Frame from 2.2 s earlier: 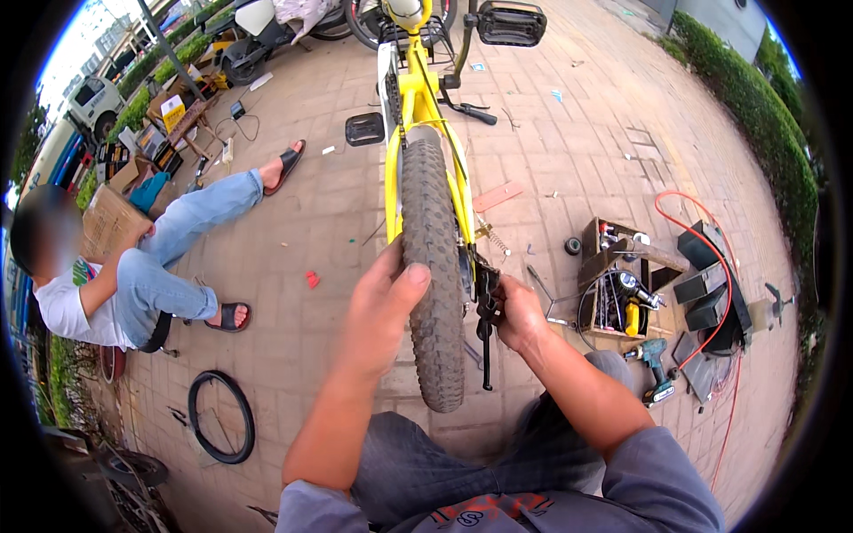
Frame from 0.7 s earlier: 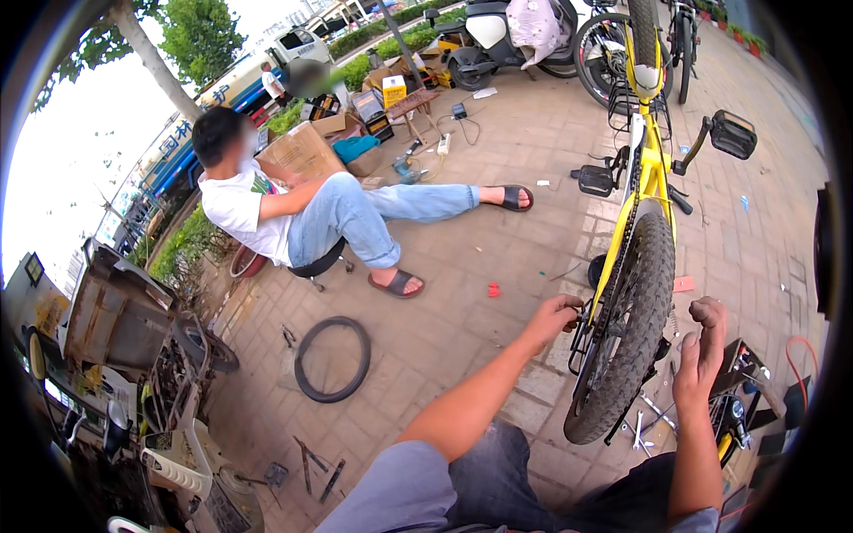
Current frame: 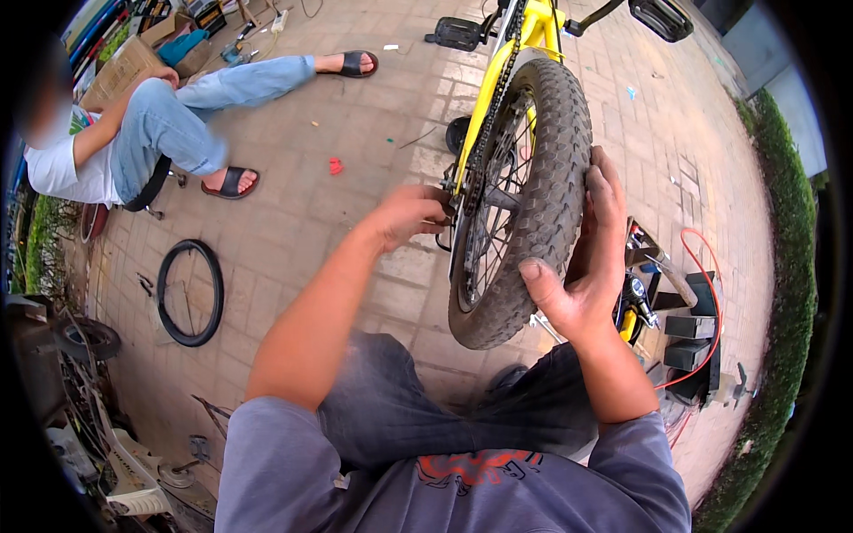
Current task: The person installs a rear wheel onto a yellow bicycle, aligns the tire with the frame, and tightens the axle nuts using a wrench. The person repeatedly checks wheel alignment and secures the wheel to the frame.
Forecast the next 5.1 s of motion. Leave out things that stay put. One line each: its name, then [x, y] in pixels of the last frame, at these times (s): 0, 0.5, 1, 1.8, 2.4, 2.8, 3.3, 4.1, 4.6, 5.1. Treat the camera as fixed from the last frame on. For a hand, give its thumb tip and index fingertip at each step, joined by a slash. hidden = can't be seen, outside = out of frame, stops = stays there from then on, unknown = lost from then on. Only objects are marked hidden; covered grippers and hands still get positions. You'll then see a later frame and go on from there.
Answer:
bicycle rear wheel with knobby tire: [520, 207] [520, 205] [520, 202] [523, 188] [522, 194] [519, 191] [496, 184] [474, 178] [570, 203] [591, 203]
left hand: [446, 209]/[454, 203] [459, 214]/[451, 216] [458, 209]/[448, 215] [462, 192]/[454, 200] [459, 195]/[460, 204] [452, 198]/[445, 193] [441, 195]/[437, 187] [411, 161]/[412, 150] [542, 205]/[481, 113] [565, 173]/[514, 109]
right hand: [521, 264]/[597, 167] [522, 251]/[589, 157] [529, 225]/[586, 137] [503, 268]/[595, 159] [521, 248]/[588, 150] [514, 241]/[584, 143] [520, 227]/[570, 146] [619, 160]/[620, 152] [524, 229]/[524, 194] [513, 219]/[511, 192]

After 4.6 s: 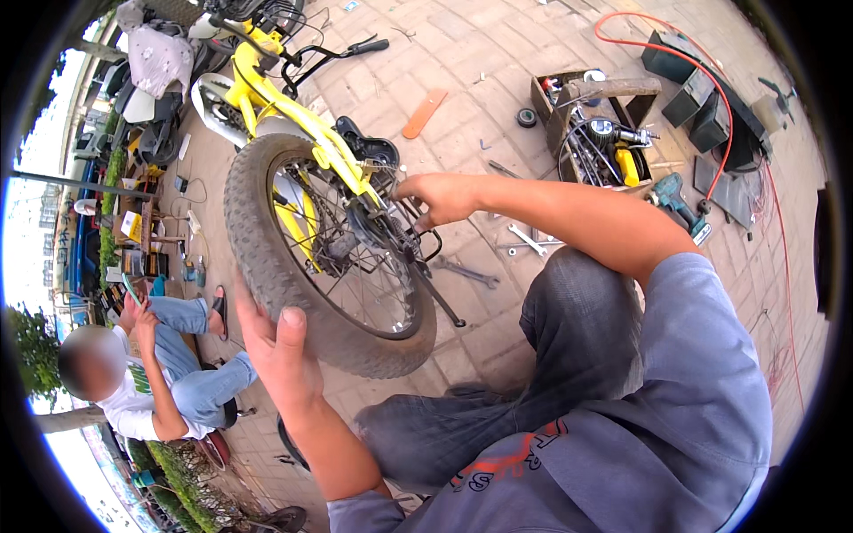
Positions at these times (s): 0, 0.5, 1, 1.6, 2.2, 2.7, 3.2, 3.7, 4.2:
bicycle rear wheel with knobby tire: [331, 253] [347, 229] [344, 228] [343, 241] [354, 239] [344, 241] [333, 247] [343, 245] [372, 221]
left hand: [283, 313]/[246, 261] [282, 266]/[256, 233] [270, 254]/[251, 226] [264, 246]/[247, 217] [254, 243]/[240, 219] [257, 240]/[244, 216] [258, 235]/[251, 215] [249, 243]/[243, 221] [224, 255]/[232, 227]
right hand: [420, 225]/[396, 199] [398, 234]/[384, 210] [392, 228]/[394, 208] [416, 206]/[401, 186] [422, 252]/[428, 252] [407, 254]/[412, 253] [398, 233]/[413, 240] [403, 234]/[412, 238] [392, 235]/[400, 240]

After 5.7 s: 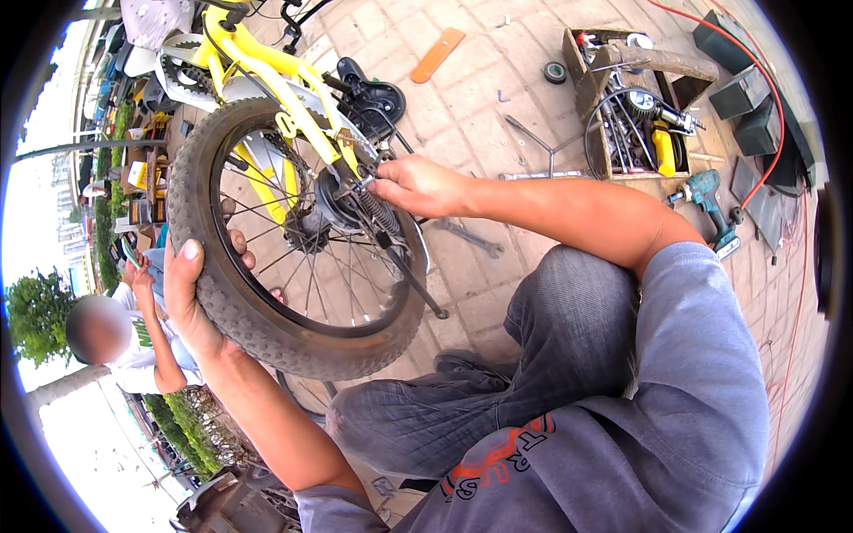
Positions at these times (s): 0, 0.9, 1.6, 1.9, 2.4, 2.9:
left hand: [192, 240]/[207, 207] [196, 240]/[199, 200] [205, 253]/[202, 206] [209, 257]/[201, 206] [205, 256]/[202, 205] [203, 256]/[204, 204]
right hand: [372, 189]/[387, 196] [389, 185]/[392, 181] [391, 189]/[400, 173] [385, 191]/[397, 176] [399, 187]/[374, 154] [388, 192]/[366, 173]

